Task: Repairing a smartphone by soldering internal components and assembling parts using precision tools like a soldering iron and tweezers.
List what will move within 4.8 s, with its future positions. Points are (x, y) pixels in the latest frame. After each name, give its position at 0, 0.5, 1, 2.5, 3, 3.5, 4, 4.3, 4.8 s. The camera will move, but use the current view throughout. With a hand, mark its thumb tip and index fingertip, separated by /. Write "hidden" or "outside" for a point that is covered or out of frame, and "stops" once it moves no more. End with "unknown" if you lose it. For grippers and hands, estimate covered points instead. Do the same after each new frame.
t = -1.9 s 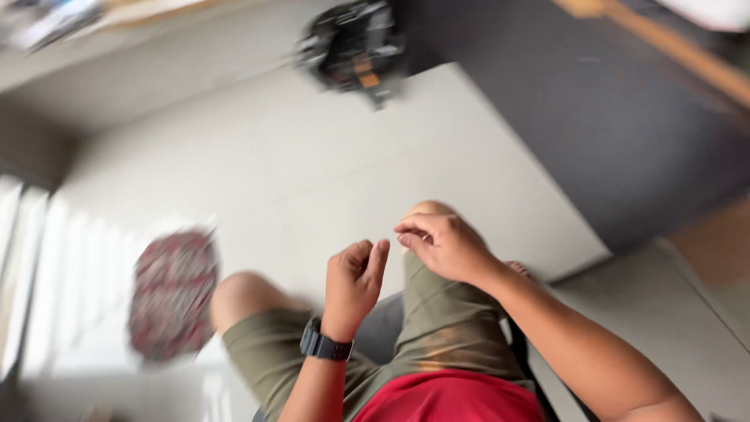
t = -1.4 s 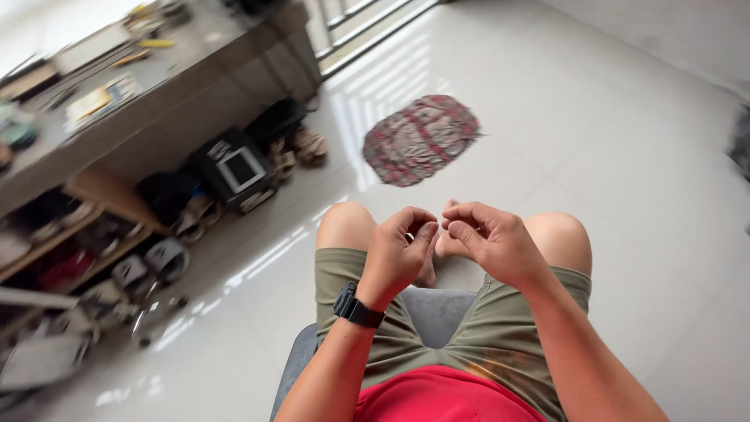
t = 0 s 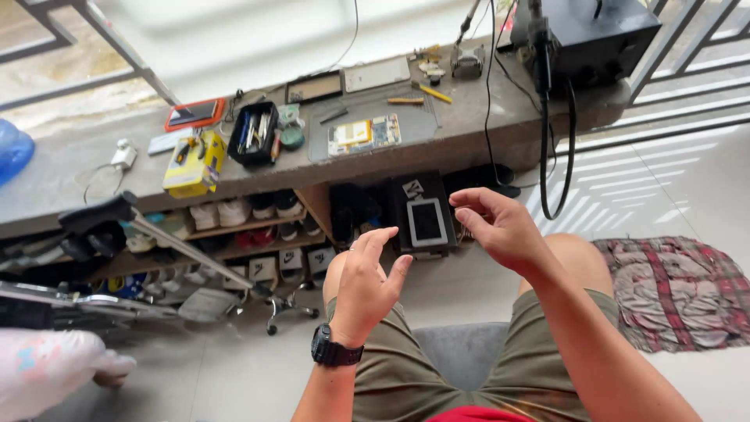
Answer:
left hand: (408, 254)/(395, 226) (431, 163)/(428, 155) (365, 150)/(365, 144) (350, 103)/(348, 107) (352, 104)/(352, 104) (363, 99)/(365, 99) (371, 118)/(365, 107) (364, 124)/(364, 116) (366, 121)/(366, 118)
right hand: (460, 210)/(451, 198) (461, 131)/(453, 125) (419, 130)/(415, 126) (397, 108)/(391, 107) (393, 110)/(389, 112) stops

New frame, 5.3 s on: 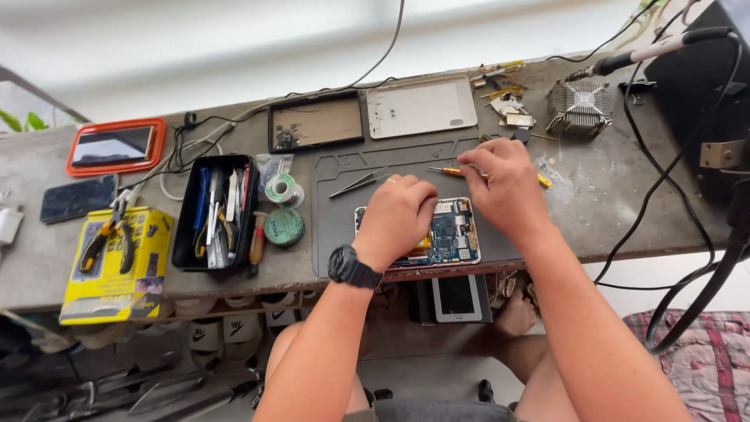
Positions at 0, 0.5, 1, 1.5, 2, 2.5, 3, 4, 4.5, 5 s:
gold precision screwdriver: (452, 171) (460, 178) (505, 167) (493, 153) (492, 161) (485, 159) (465, 174) (457, 190) (442, 217) (432, 218)
left hand: (433, 197)/(433, 194) (436, 227)/(438, 207) (428, 216)/(435, 201) (429, 216)/(430, 201) (422, 203)/(416, 211) (419, 211)/(415, 215) (420, 214)/(417, 216) (391, 181)/(400, 173) (373, 189)/(389, 182) (361, 198)/(384, 180)
right hand: (465, 166)/(463, 159) (481, 182)/(476, 177) (515, 161)/(523, 138) (480, 156)/(484, 148) (481, 159)/(484, 151) (476, 162)/(483, 157) (449, 189)/(454, 174) (442, 206)/(444, 193) (431, 236)/(428, 229) (427, 243)/(416, 243)

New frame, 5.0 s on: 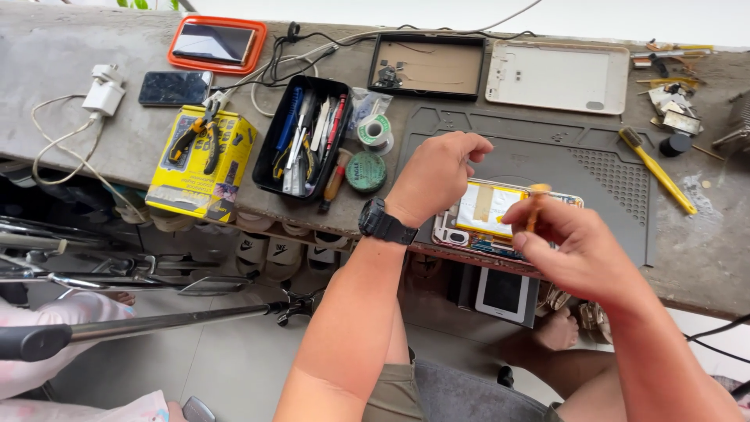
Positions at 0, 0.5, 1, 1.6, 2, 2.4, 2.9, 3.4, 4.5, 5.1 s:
gold precision screwdriver: (533, 211) (464, 282) (464, 271) (469, 253) (484, 228) (532, 200) (610, 196) (573, 186) hidden hidden
round green tin lid: (366, 171) (366, 171) (366, 171) (366, 171) (366, 171) (366, 171) (371, 169) (376, 167) (598, 188) (645, 192)
small round tin of screws: (366, 175) (366, 175) (366, 175) (366, 175) hidden hidden hidden (377, 172) (598, 192) (642, 197)
left hand: (456, 166)/(488, 153) (448, 163)/(476, 149) (430, 177)/(433, 180) (412, 170)/(412, 173) (369, 187)/(371, 181) (406, 199)/(411, 181) (423, 174)/(420, 150) (376, 187)/(366, 154) (525, 174)/(530, 150) (643, 229)/(642, 154)
right hand: (521, 238)/(509, 234) (485, 287)/(457, 238) (486, 276)/(461, 243) (487, 262)/(463, 237) (498, 239)/(468, 222) (524, 212)/(507, 198) (616, 209)/(603, 185) (594, 195)/(593, 174) (625, 190)/(607, 155) (653, 207)/(642, 162)

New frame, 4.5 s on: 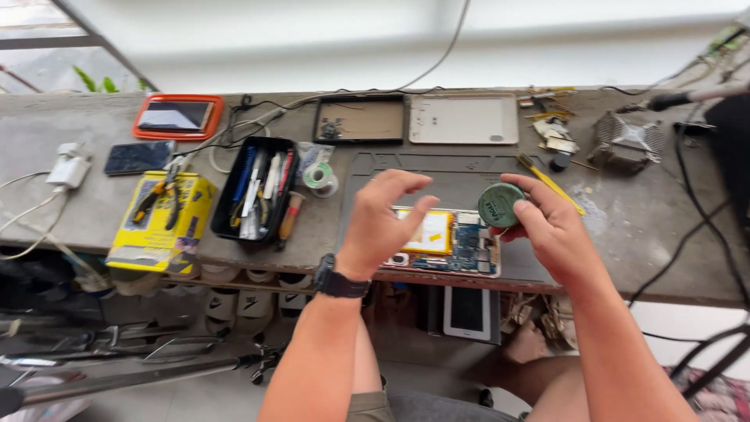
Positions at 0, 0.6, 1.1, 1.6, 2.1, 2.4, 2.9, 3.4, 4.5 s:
round green tin lid: (502, 205) (535, 202) (566, 218) (637, 213) (639, 222) (661, 207) hidden hidden hidden
small round tin of screws: (502, 209) (527, 208) (550, 221) (577, 221) (613, 203) (622, 186) (639, 200) (634, 198) (625, 193)
left hand: (435, 200)/(434, 180) (531, 233)/(517, 175) (565, 249)/(568, 183) (576, 250)/(574, 190) (613, 226)/(630, 165) (621, 204)/(635, 155) (631, 217)/(650, 171) (625, 215)/(641, 165) (603, 223)/(606, 191)
right hand: (520, 204)/(504, 179) (539, 215)/(528, 181) (554, 229)/(555, 195) (608, 225)/(640, 191) (609, 231)/(652, 209) (630, 222)/(677, 187) (632, 234)/(704, 183) (623, 232)/(686, 183) (630, 225)/(669, 186)

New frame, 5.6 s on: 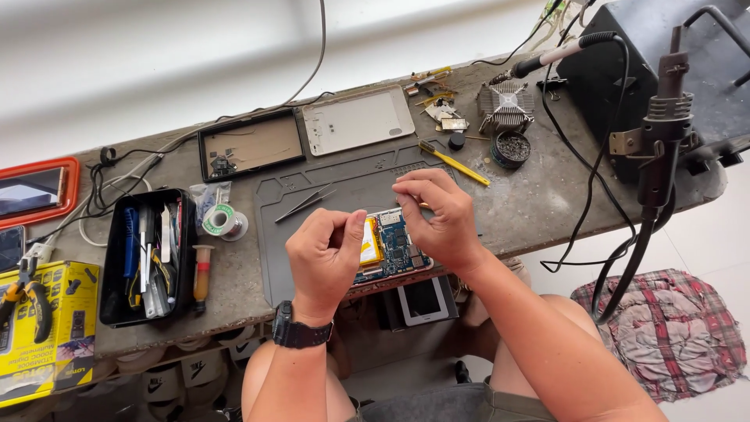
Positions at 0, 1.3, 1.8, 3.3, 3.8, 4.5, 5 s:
left hand: (358, 211)/(359, 224) (360, 223)/(363, 213) (478, 258)/(479, 254) (496, 259)/(496, 255) (492, 254)/(492, 251) stops
right hand: (401, 192)/(395, 190) (536, 184)/(532, 183) outside (719, 169)/(722, 159) (717, 173)/(723, 159) (724, 172)/(731, 166) (699, 195)/(703, 186)

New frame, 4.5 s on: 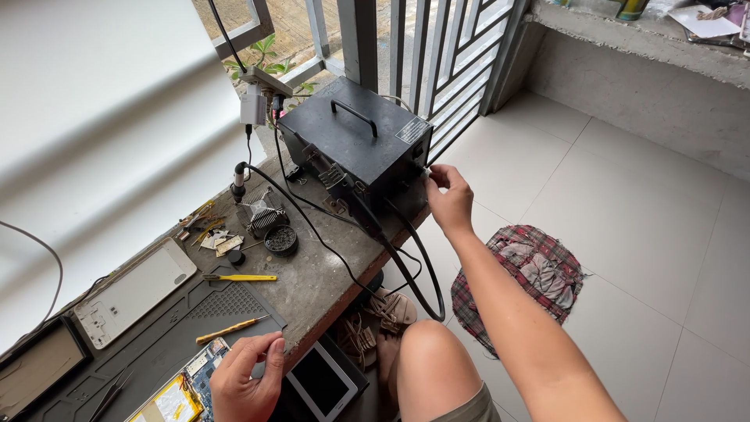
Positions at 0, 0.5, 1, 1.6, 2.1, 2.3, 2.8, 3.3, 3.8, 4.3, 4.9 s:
soldering iron with white and black handle: (239, 181) (239, 181) (239, 181) (239, 181) hidden hidden hidden hidden (256, 177) (249, 166) (302, 265)
left hand: (280, 341)/(281, 335) (279, 341)/(280, 338) (270, 353)/(270, 348) outside outside outside/(136, 409) (170, 399)/(170, 387) (196, 376)/(191, 366) (209, 365)/(199, 356) (211, 375)/(200, 367) (149, 366)/(153, 361)
right hand: (426, 178)/(428, 172) (421, 200)/(420, 193) (356, 270)/(354, 266) (153, 391)/(138, 397) (194, 360)/(185, 366) (184, 379)/(174, 376) (183, 354)/(177, 357) (189, 354)/(177, 359) (259, 193)/(269, 168) (244, 164)/(246, 166) (310, 250)/(313, 255)

